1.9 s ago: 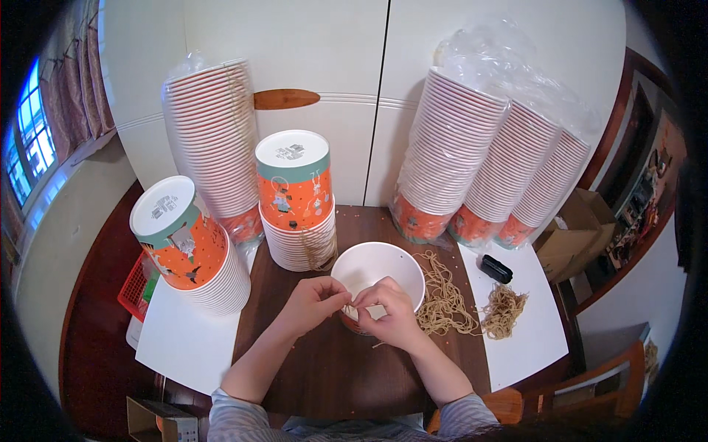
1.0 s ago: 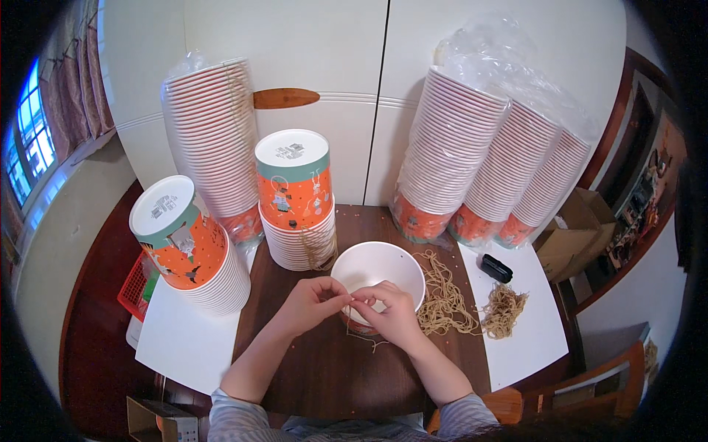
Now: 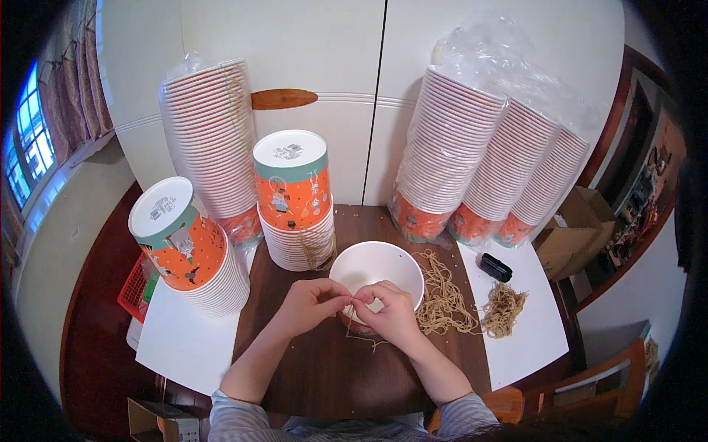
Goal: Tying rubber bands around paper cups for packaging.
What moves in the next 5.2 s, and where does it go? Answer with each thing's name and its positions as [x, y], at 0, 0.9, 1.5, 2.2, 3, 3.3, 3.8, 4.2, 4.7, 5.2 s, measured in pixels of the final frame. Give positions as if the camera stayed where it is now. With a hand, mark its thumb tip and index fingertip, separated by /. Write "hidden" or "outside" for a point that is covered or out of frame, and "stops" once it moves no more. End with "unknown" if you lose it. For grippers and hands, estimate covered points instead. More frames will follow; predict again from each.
left hand: [346, 301]/[348, 296] [330, 281]/[334, 283] [330, 279]/[333, 281] [344, 303]/[340, 298] stops

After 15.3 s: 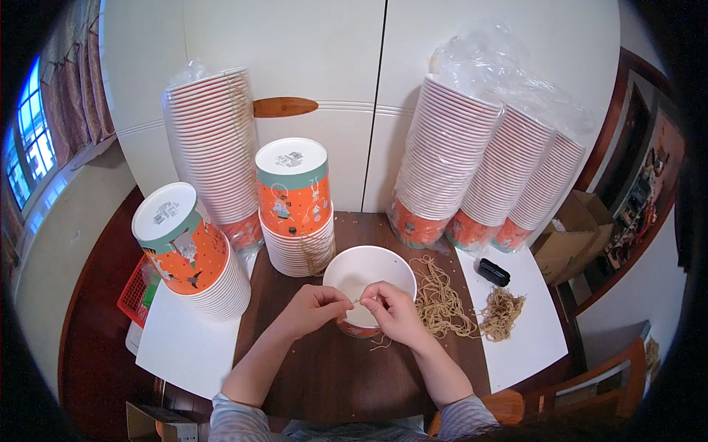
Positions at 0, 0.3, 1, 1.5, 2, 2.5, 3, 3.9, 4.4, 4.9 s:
right hand: [365, 301]/[366, 300] [365, 304]/[366, 302] [362, 304]/[362, 303] [361, 306]/[364, 290] [353, 313]/[356, 313] [357, 317]/[356, 317] [360, 311]/[357, 312] [361, 310]/[361, 301] [371, 306]/[372, 303] [366, 307]/[366, 304]

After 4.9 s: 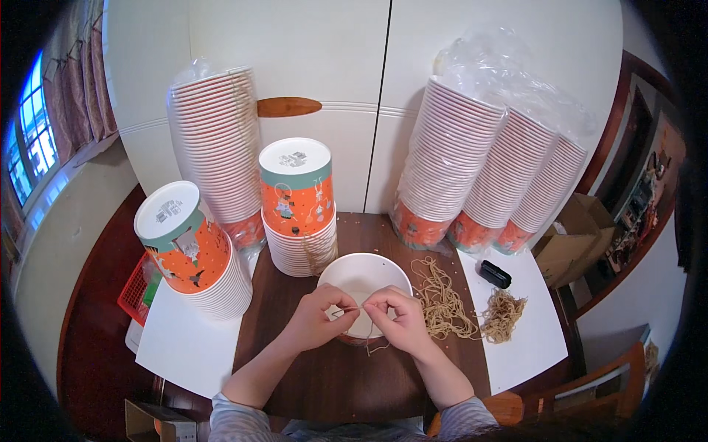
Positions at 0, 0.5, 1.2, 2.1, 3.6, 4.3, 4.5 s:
piece of tan twine: [362, 312] [362, 311] [351, 349] [343, 365] [365, 388] [422, 350] [422, 338]
right hand: [368, 307]/[368, 304] [368, 306]/[370, 305] [357, 365]/[361, 352] [339, 400]/[349, 390] outside [483, 293]/[470, 316] [483, 276]/[476, 289]

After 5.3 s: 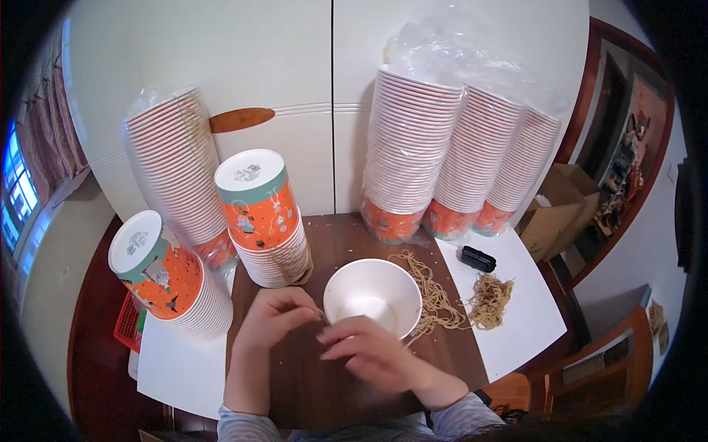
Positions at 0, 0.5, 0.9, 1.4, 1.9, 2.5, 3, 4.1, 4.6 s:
orange and white paper bucket: [373, 301] [373, 301] [373, 301] [385, 289] [380, 290] [388, 302] [389, 301] [381, 294] [379, 295]
piece of tan twine: [323, 322] [315, 335] [313, 323] [339, 325] [340, 325] [343, 329] [342, 330] [351, 318] [351, 327]
left hand: [314, 314]/[314, 315] [295, 306]/[284, 309] [314, 289]/[317, 285] [333, 304]/[332, 304] [336, 303]/[335, 302] [338, 309]/[337, 305] [334, 313]/[334, 309] [349, 307]/[348, 306] [349, 310]/[348, 307]
right hand: [344, 363]/[329, 343] [328, 408]/[328, 392] [334, 325]/[342, 310] [380, 327]/[373, 320] [378, 329]/[371, 323] [354, 317]/[351, 305] [355, 315]/[356, 305] [372, 316]/[374, 312] [364, 321]/[371, 319]

